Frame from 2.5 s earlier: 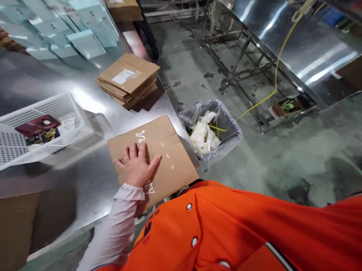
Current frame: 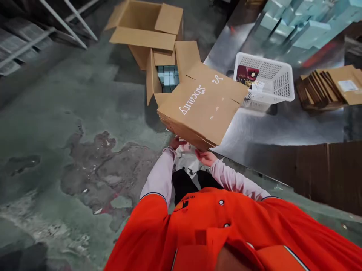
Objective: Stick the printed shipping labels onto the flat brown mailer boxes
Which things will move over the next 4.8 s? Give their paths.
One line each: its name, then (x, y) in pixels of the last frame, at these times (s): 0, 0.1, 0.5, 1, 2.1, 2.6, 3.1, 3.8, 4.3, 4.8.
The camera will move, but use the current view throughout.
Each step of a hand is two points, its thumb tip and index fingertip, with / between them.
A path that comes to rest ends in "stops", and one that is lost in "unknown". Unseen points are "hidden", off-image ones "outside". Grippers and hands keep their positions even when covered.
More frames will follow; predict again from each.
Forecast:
strip of shipping labels: (186, 149) (184, 149) (184, 149) (183, 155) (181, 157) (184, 116) (194, 128) (212, 149) (194, 143) (193, 147)
flat brown mailer box: (203, 102) (203, 102) (203, 102) (203, 102) (203, 102) (212, 100) (271, 117) (255, 143) stops
white shipping label: hidden hidden hidden hidden (205, 111) (248, 149) stops
left hand: (188, 142)/(186, 138) (188, 144)/(186, 143) (187, 146)/(185, 147) (183, 159)/(178, 156) (181, 168)/(179, 166) (189, 94)/(186, 97) unknown

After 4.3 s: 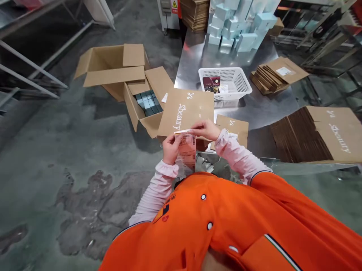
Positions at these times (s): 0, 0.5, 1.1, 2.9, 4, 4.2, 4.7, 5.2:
strip of shipping labels: (187, 149) (186, 152) (188, 153) (188, 147) (177, 121) (184, 131) (201, 153) (197, 152)
flat brown mailer box: (187, 111) (187, 111) (187, 111) (187, 111) (194, 94) (234, 108) (235, 132) (235, 132)
white shipping label: hidden hidden hidden (190, 121) (234, 138) stops
left hand: (183, 136)/(183, 137) (184, 141)/(179, 141) (183, 150)/(177, 150) (191, 152)/(190, 149) (175, 111)/(173, 116) (182, 128)/(181, 120) (199, 157)/(195, 146) (195, 140)/(190, 146)
right hand: (188, 133)/(190, 133) (195, 139)/(193, 134) (198, 141)/(194, 139) (189, 106)/(192, 101) (215, 124)/(223, 114) (254, 132)/(255, 126) (203, 155)/(197, 147) (193, 135)/(193, 135)

